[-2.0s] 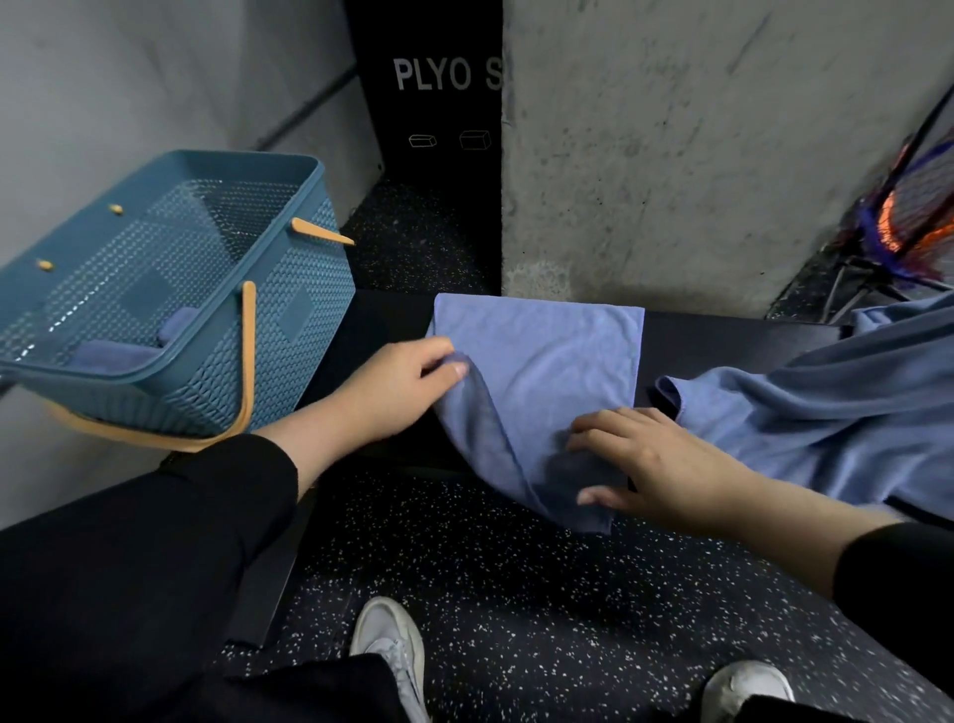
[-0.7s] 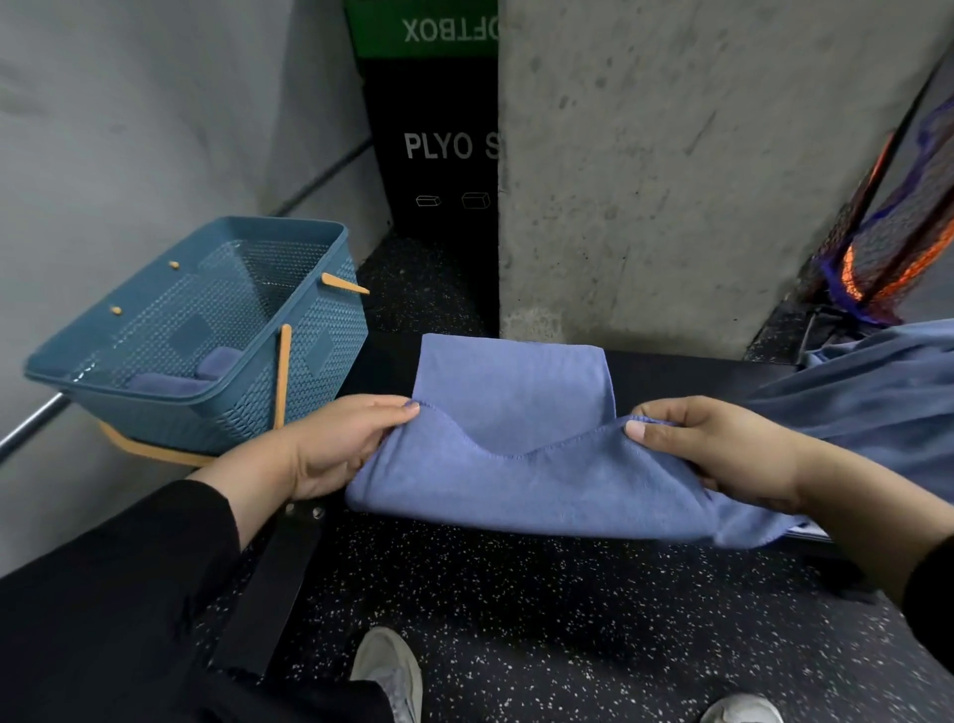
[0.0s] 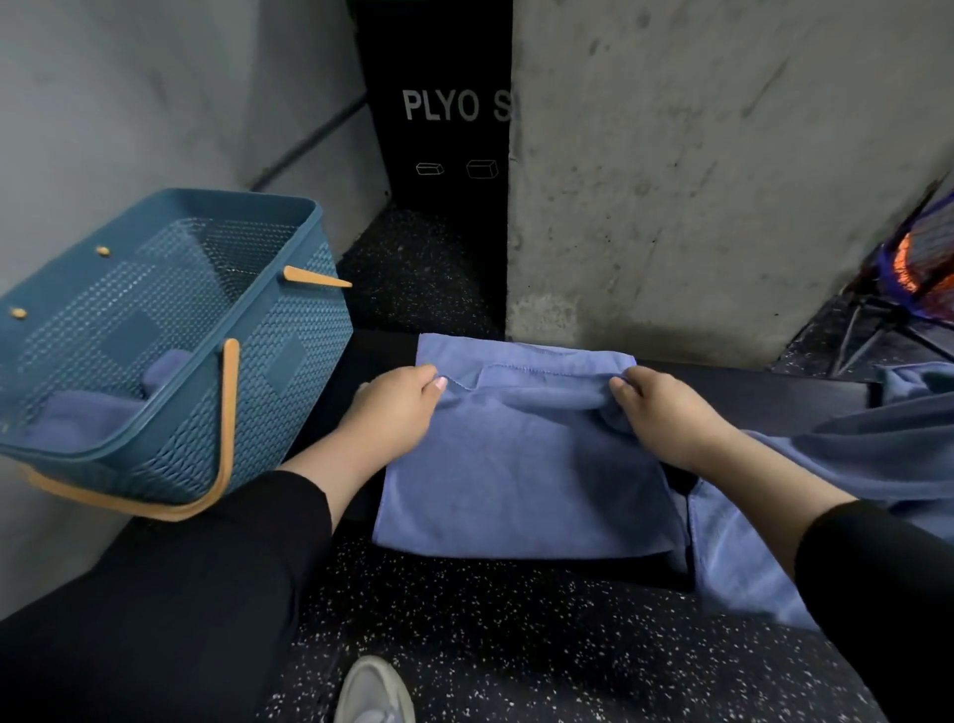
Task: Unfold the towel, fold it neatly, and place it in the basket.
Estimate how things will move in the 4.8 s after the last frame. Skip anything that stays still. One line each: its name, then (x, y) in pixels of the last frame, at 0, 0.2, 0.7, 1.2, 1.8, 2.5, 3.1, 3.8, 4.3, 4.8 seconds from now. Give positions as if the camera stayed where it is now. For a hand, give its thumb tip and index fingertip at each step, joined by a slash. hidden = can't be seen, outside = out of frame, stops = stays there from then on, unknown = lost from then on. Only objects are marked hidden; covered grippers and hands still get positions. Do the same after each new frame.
blue towel: (525, 455) (526, 477) (531, 483) (522, 470) (522, 475) (521, 468) (519, 465) (566, 370) (543, 485) (534, 408)
left hand: (436, 373)/(415, 402) (426, 380)/(407, 408) (402, 363)/(410, 393) (422, 355)/(405, 382) (436, 359)/(437, 358) (435, 361)/(432, 364) (410, 338)/(403, 346) (243, 179)/(241, 237) (267, 217)/(293, 294) (259, 242)/(278, 290)
right hand: (615, 378)/(629, 407) (615, 398)/(625, 425) (659, 378)/(669, 418) (609, 367)/(619, 398) (615, 382)/(622, 375) (621, 387)/(630, 376) (647, 367)/(654, 364) (898, 218)/(880, 253) (828, 258)/(830, 294) (767, 294)/(811, 320)

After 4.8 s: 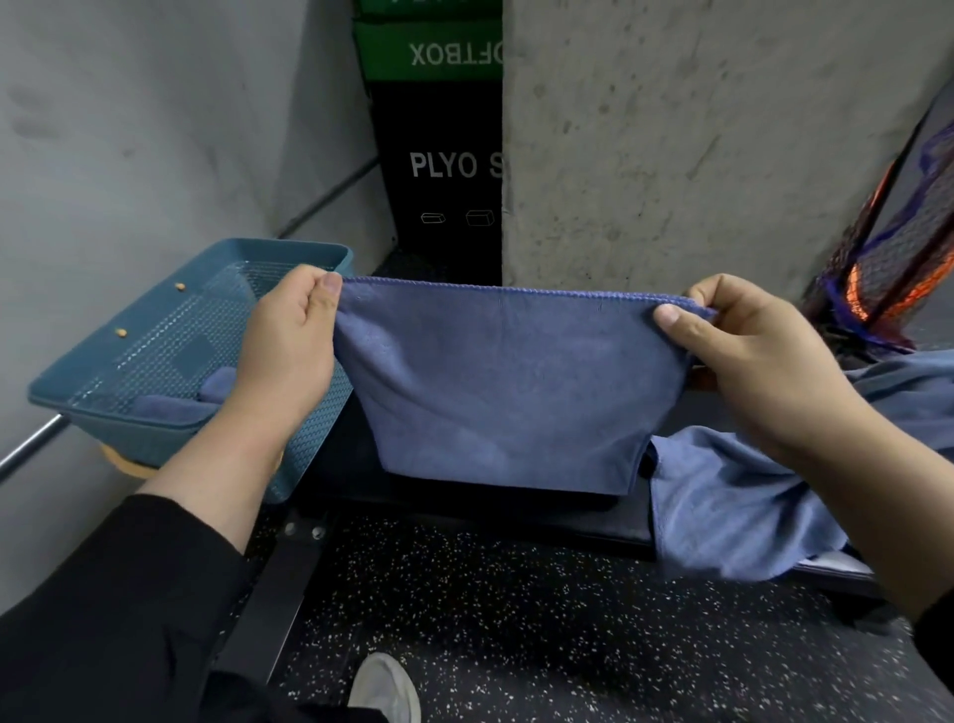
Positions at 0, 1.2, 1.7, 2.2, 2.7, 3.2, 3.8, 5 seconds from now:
blue towel: (514, 385) (518, 434) (515, 426) (515, 449) (516, 457) (521, 464) (506, 429) (523, 437)
left hand: (326, 275)/(336, 309) (461, 472)/(466, 425) (424, 502)/(435, 467) (404, 432)/(396, 445) (410, 398)/(402, 377) (475, 469)/(481, 425) (447, 441)/(436, 434) (471, 474)/(467, 479)
right hand: (659, 303)/(685, 319) (565, 512)/(567, 454) (609, 476)/(624, 490) (625, 438)/(633, 460) (600, 389)/(607, 387) (568, 460)/(563, 422) (528, 454)/(538, 452) (561, 458)/(574, 472)

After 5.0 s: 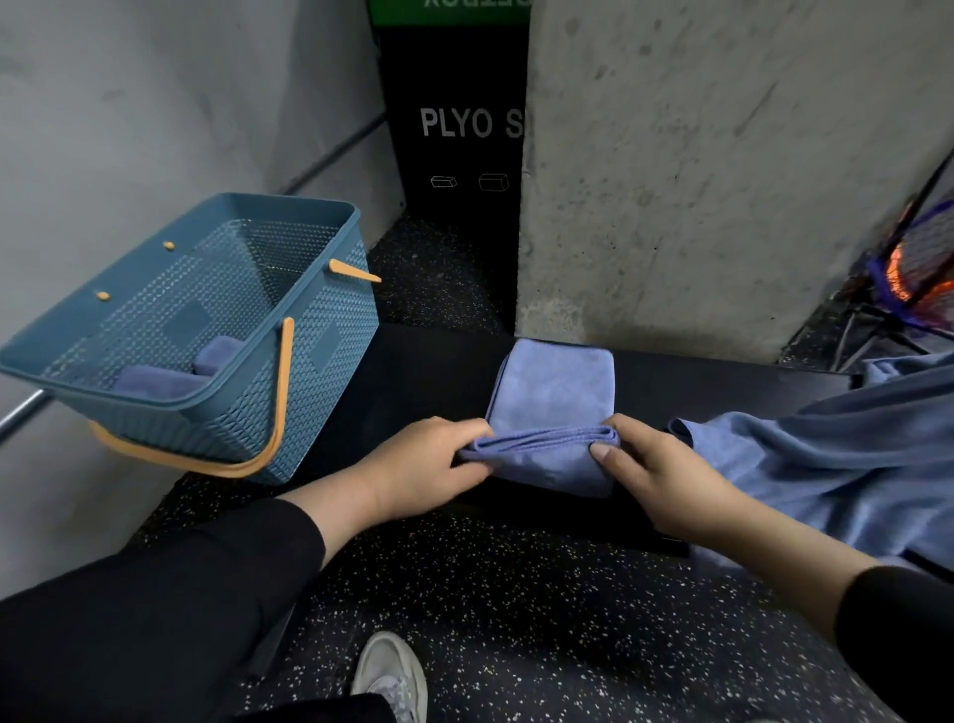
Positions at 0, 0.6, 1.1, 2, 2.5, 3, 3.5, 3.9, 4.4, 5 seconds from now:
blue towel: (549, 420) (546, 445) (548, 451) (549, 440) (541, 425) (537, 439) (540, 449) (535, 410) (502, 358) (146, 168)
left hand: (490, 460)/(485, 465) (499, 388)/(489, 358) (529, 463)/(525, 400) (503, 459)/(498, 456) (516, 412)/(520, 377) (523, 436)/(520, 398) (527, 468)/(516, 432) (526, 425)/(507, 362) (481, 308)/(456, 256) (45, 257)/(42, 241)
right hand: (591, 446)/(604, 461) (586, 398)/(603, 404) (563, 476)/(566, 415) (585, 479)/(585, 452) (583, 417)/(569, 407) (550, 447)/(551, 398) (554, 482)/(553, 430) (549, 454)/(557, 420) (526, 340)/(500, 326) (216, 174)/(235, 181)

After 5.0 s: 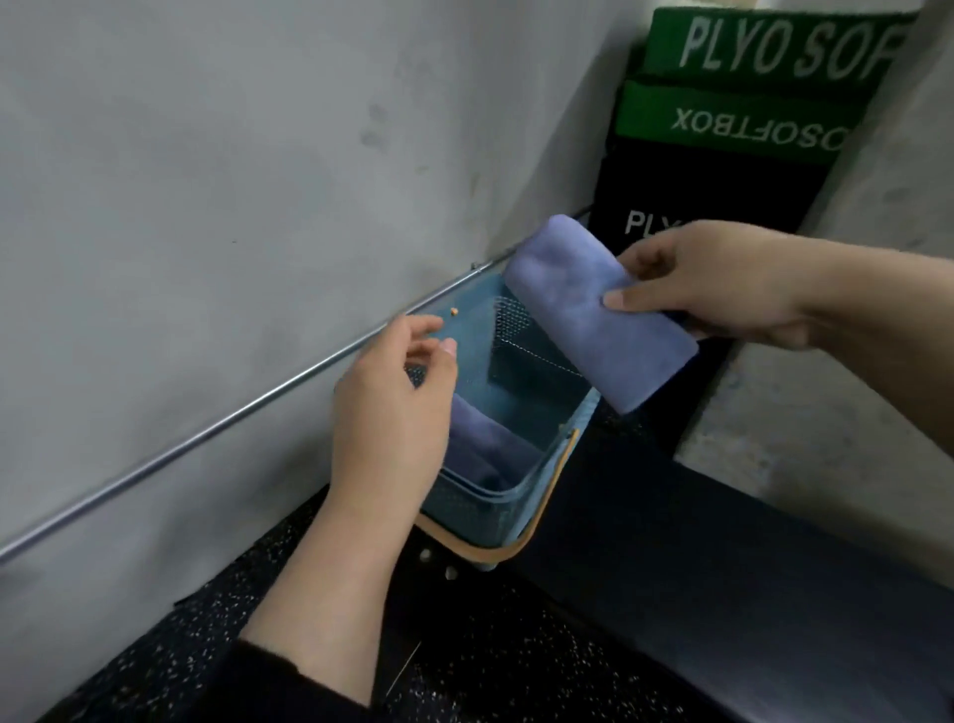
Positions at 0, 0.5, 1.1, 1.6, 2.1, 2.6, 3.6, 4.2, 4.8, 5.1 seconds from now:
blue towel: (596, 310) (520, 374) (506, 393) stops
left hand: (447, 341)/(449, 327) (437, 384)/(439, 360) (445, 385)/(445, 359) (634, 368)/(636, 352) outside outside outside outside (832, 490)/(849, 525) (944, 521)/outside
right hand: (606, 307)/(609, 311) (518, 368)/(535, 358) (519, 377)/(522, 381) (751, 305)/(727, 308) outside outside outside outside outside outside

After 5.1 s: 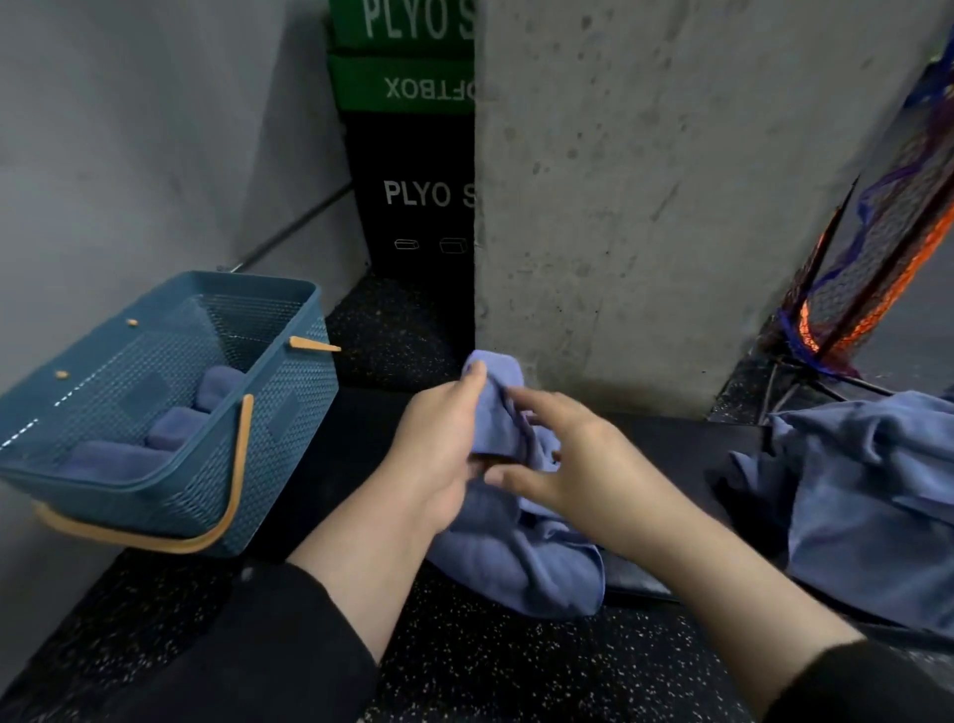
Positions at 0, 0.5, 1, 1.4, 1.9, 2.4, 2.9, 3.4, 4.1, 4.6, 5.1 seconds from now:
blue towel with yoga fitness logo: (510, 514) (526, 493) (565, 506) (576, 503) (559, 497) (536, 507) (547, 499) (532, 493) (522, 492) (537, 504) (529, 493)
left hand: (484, 364)/(512, 391) (538, 415)/(527, 370) (470, 443)/(482, 448) (437, 366)/(449, 370) (510, 501)/(513, 478) (490, 485)/(473, 482) (509, 462)/(499, 448) (502, 450)/(499, 455) (499, 435)/(478, 407) (499, 554)/(505, 523) (534, 578)/(522, 521)
right hand: (489, 475)/(503, 388) (581, 369)/(558, 393) (708, 351)/(685, 377) (741, 367)/(708, 371) (590, 524)/(589, 507) (598, 454)/(594, 428) (633, 448)/(633, 413) (559, 496)/(567, 475) (552, 469)/(556, 457) (577, 516)/(578, 512) (563, 539)/(570, 540)

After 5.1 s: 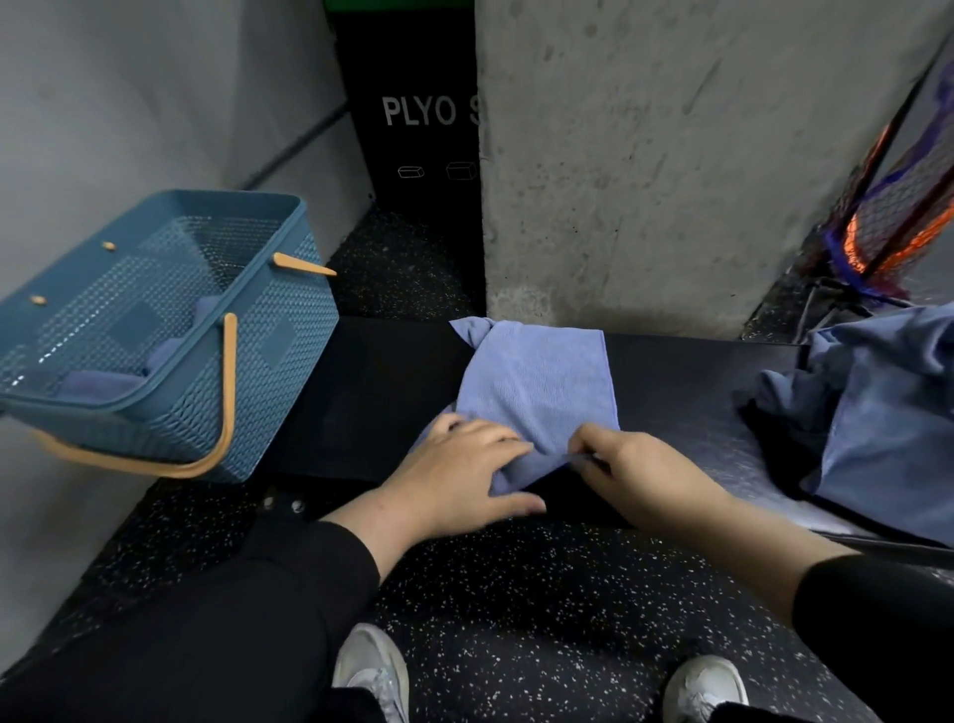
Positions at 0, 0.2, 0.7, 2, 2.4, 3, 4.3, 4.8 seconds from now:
blue towel with yoga fitness logo: (534, 405) (536, 386) (549, 341) (571, 436) (568, 435) (563, 442) (561, 439) (557, 434)
left hand: (543, 499)/(531, 445) (525, 448)/(523, 433) (446, 307)/(453, 320) (437, 414)/(450, 429) (441, 360)/(435, 390) (464, 367)/(444, 390) (468, 346)/(451, 369) (462, 380)/(439, 403)
right hand: (574, 461)/(582, 462) (583, 411)/(586, 418) (634, 366)/(655, 350) (673, 427)/(682, 461) (660, 352)/(663, 389) (636, 380)/(665, 415) (637, 353)/(648, 390) (636, 360)/(650, 392)

